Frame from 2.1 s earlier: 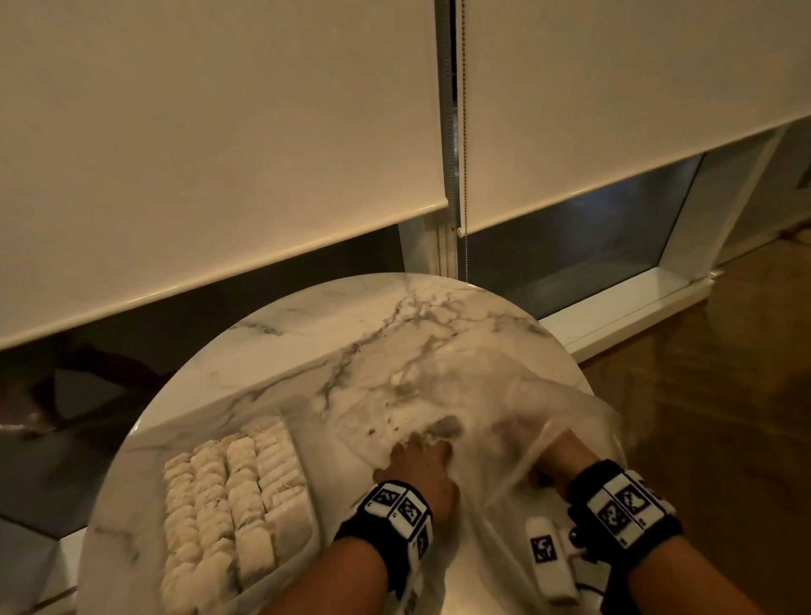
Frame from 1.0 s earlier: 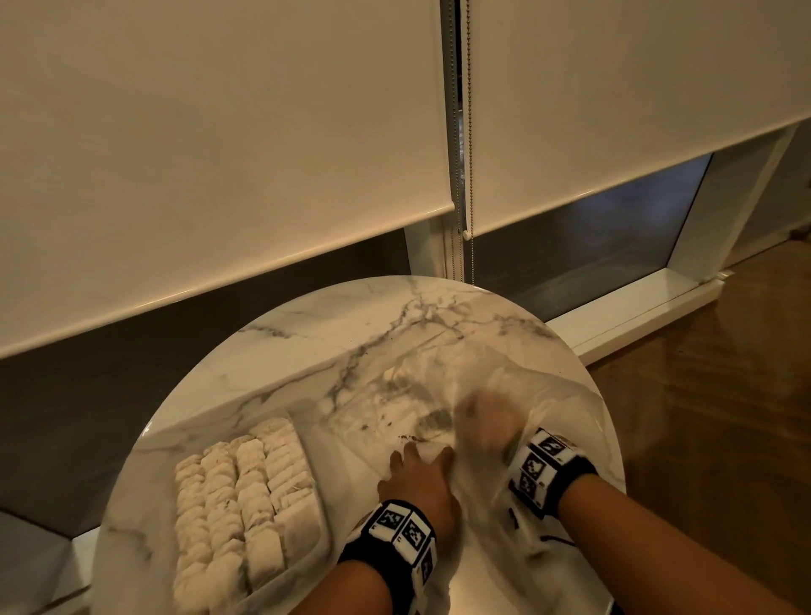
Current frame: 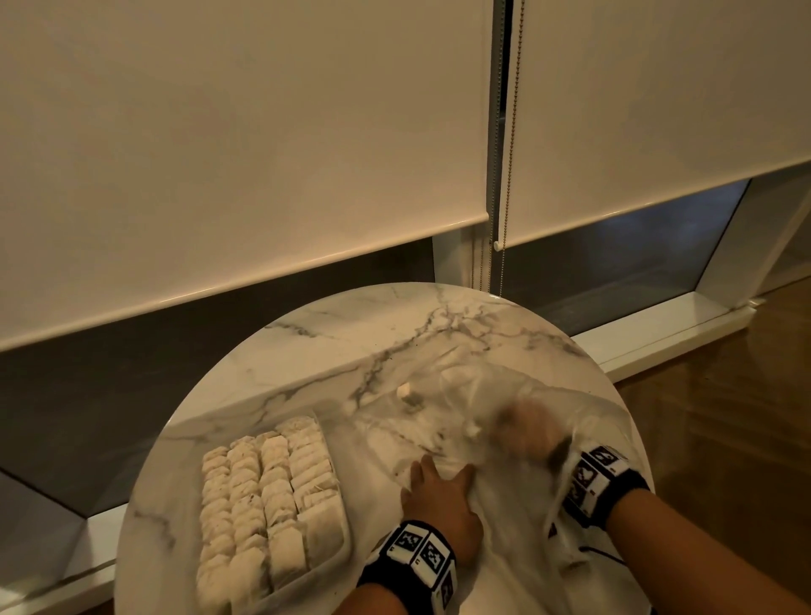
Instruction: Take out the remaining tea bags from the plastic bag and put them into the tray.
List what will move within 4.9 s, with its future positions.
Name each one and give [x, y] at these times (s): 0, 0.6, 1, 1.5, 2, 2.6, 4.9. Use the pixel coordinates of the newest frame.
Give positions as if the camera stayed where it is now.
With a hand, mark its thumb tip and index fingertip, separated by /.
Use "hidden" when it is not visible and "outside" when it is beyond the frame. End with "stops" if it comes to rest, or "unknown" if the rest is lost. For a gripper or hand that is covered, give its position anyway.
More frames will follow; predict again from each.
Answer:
clear plastic bag: [501, 450] [521, 464] [497, 436] [492, 520] [475, 486] [475, 486] [465, 480]
bunch of white tea bags: [488, 429] [582, 479] [488, 465] [488, 485] [413, 521] [347, 501] hidden
left hand: [466, 517]/[473, 469] [463, 472]/[447, 438] [428, 452]/[463, 454] [434, 464]/[448, 460] [405, 447]/[451, 451] [352, 473]/[389, 450] [432, 532]/[417, 479]
right hand: [497, 425]/[502, 417] [590, 479]/[593, 494] [482, 470]/[495, 479] [501, 479]/[510, 497] [419, 513]/[436, 529] [319, 521]/[316, 493] unknown

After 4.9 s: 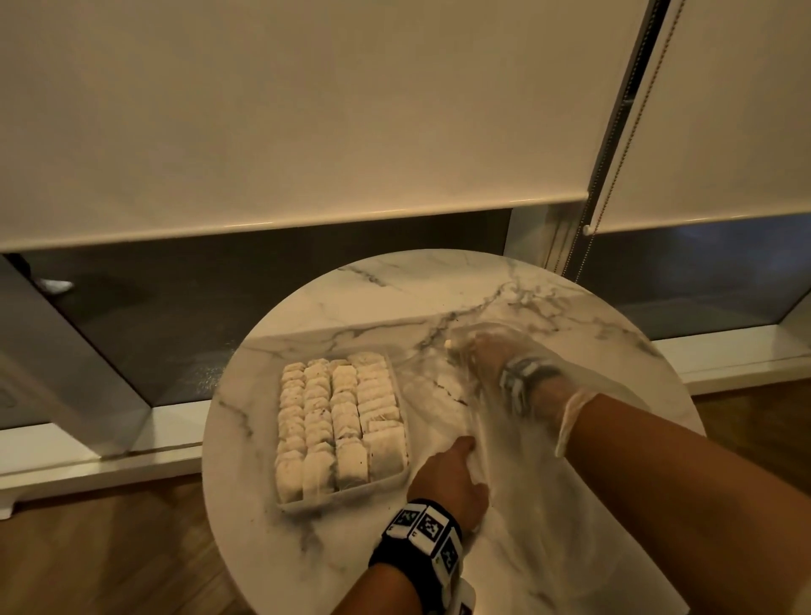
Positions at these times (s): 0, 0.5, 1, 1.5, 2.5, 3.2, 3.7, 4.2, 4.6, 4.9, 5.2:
clear plastic bag: [532, 437] [541, 434] [554, 399] [564, 383] stops
bunch of white tea bags: hidden hidden hidden [490, 466] hidden [335, 538] [303, 506] [303, 512] [303, 518] [303, 523] [344, 497]
white tea bag: hidden hidden hidden [599, 478] [460, 471] [437, 455] [386, 434] [378, 446] [377, 448] [385, 455] hidden
left hand: [485, 479]/[475, 431] [483, 481]/[469, 424] [485, 440]/[468, 393] [508, 423]/[501, 417] [465, 474]/[447, 478] [344, 479]/[345, 485] [325, 487]/[328, 489] [327, 486]/[328, 488] [326, 485]/[327, 487] [308, 459]/[312, 474] [337, 447]/[355, 452]

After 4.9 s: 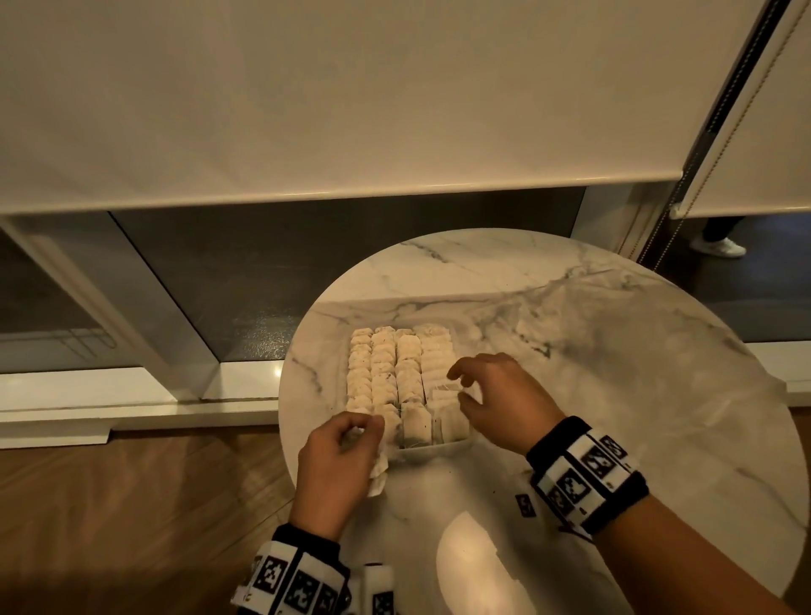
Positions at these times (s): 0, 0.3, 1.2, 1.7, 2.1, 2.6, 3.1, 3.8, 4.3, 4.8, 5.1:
bunch of white tea bags: [376, 472] [418, 453] [427, 465] [396, 466] [368, 464] [364, 464] [370, 459] [405, 453] [382, 451] [361, 443] [364, 444]
white tea bag: hidden hidden hidden [463, 427] [433, 406] [424, 424] [428, 425] hidden hidden hidden hidden
white tea bag: hidden hidden hidden hidden hidden hidden hidden hidden [422, 401] [414, 424] [409, 428]
left hand: [382, 415]/[385, 430] [413, 407]/[428, 413] [421, 414]/[436, 426] [391, 415]/[405, 426] [364, 414]/[375, 426] [356, 414]/[371, 424] [356, 406]/[378, 423] [398, 416]/[410, 408] [372, 417]/[383, 407] [345, 409]/[355, 402] [348, 410]/[357, 403]
right hand: [461, 391]/[445, 375] [438, 418]/[440, 424] [452, 448]/[446, 420] [477, 412]/[467, 401] [441, 383]/[430, 388] [435, 407]/[413, 414] [439, 393]/[419, 383] [413, 430]/[427, 439] [432, 384]/[437, 388] [412, 406]/[406, 410] [403, 417]/[394, 417]

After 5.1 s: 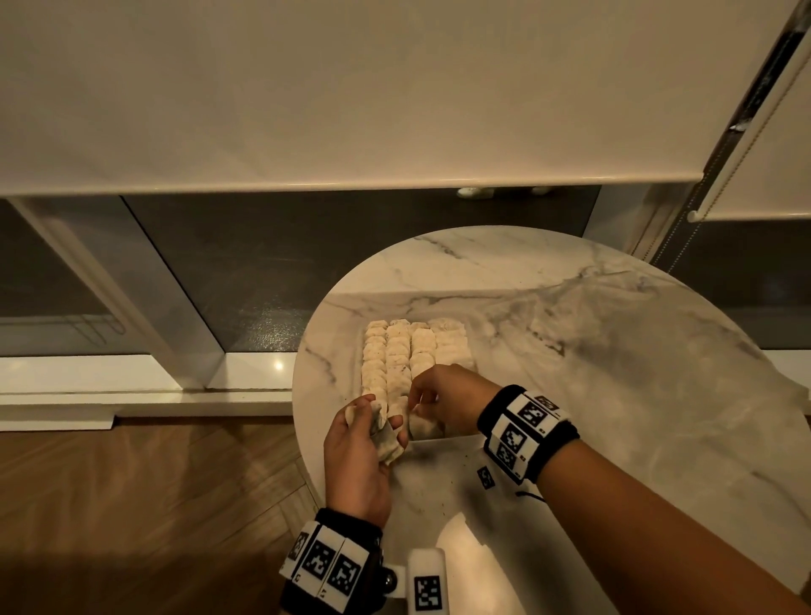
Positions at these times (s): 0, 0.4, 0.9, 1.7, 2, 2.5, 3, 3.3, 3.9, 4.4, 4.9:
bunch of white tea bags: [381, 434] [381, 433] [379, 433] [394, 426] [410, 434] [425, 438] [417, 447] [413, 442] [388, 442] [353, 446] [347, 447]
white tea bag: hidden hidden hidden hidden hidden hidden [432, 399] [433, 393] [428, 391] [410, 390] [374, 410]
left hand: [366, 400]/[375, 393] [367, 400]/[375, 394] [365, 399]/[375, 393] [388, 395]/[393, 385] [396, 402]/[406, 383] [401, 396]/[418, 381] [413, 399]/[420, 395] [411, 396]/[418, 391] [379, 398]/[393, 396] [348, 403]/[355, 400] [342, 408]/[346, 403]
right hand: [419, 409]/[410, 408] [416, 401]/[410, 406] [431, 383]/[413, 382] [402, 429]/[424, 424] [417, 401]/[424, 398] [422, 412]/[435, 419] [444, 389]/[444, 387] [451, 383]/[449, 385] [443, 377]/[443, 381] [421, 366]/[420, 373] [372, 398]/[374, 400]

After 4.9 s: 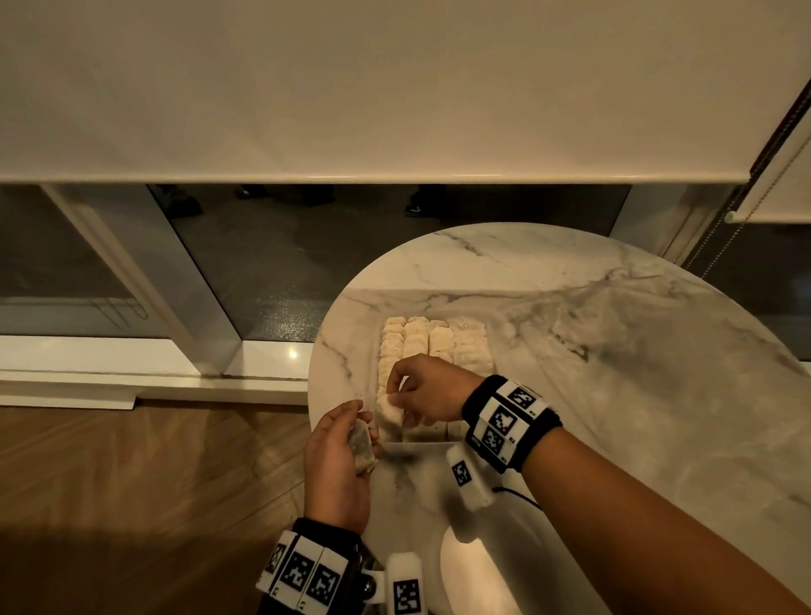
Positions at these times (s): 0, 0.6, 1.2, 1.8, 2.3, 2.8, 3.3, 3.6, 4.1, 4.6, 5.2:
bunch of white tea bags: [362, 446] [360, 446] [362, 446] [393, 435] [415, 435] [406, 450] [403, 431] [401, 421] [399, 415] [404, 408] [407, 422]
white tea bag: [390, 410] [387, 422] [388, 429] hidden hidden hidden hidden hidden hidden hidden hidden
white tea bag: hidden hidden hidden hidden hidden [473, 408] [479, 397] [474, 402] [469, 393] [469, 386] [467, 416]
left hand: [359, 406]/[362, 401] [356, 407]/[359, 403] [357, 408]/[362, 402] [384, 410]/[396, 389] [399, 403]/[416, 388] [404, 449]/[397, 399] [413, 426]/[399, 400] [409, 416]/[400, 403] [405, 413]/[401, 384] [402, 398]/[404, 392] [413, 407]/[416, 407]
right hand: [389, 397]/[391, 399] [381, 406]/[380, 403] [408, 432]/[382, 434] [398, 436]/[414, 438] [420, 417]/[425, 428] [477, 393]/[474, 377] [480, 379]/[473, 392] [472, 387]/[475, 383] [470, 384]/[471, 382] [477, 365]/[472, 370] [463, 385]/[464, 390]

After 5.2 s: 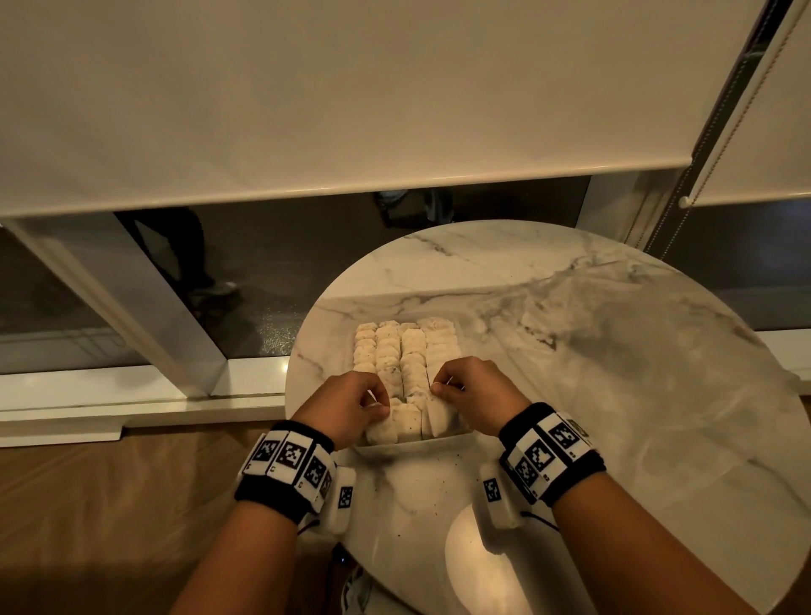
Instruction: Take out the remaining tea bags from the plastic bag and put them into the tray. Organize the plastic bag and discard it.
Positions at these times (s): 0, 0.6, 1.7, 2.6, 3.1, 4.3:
left hand: [386, 410]/[388, 409] [396, 408]/[389, 388] [400, 442]/[400, 442] [400, 447]/[396, 444] [406, 441]/[402, 437] [429, 437]/[445, 423]
right hand: [433, 384]/[434, 389] [439, 407]/[427, 376] [444, 441]/[446, 442] [447, 453]/[439, 430] [455, 441]/[446, 427] [478, 410]/[476, 399]

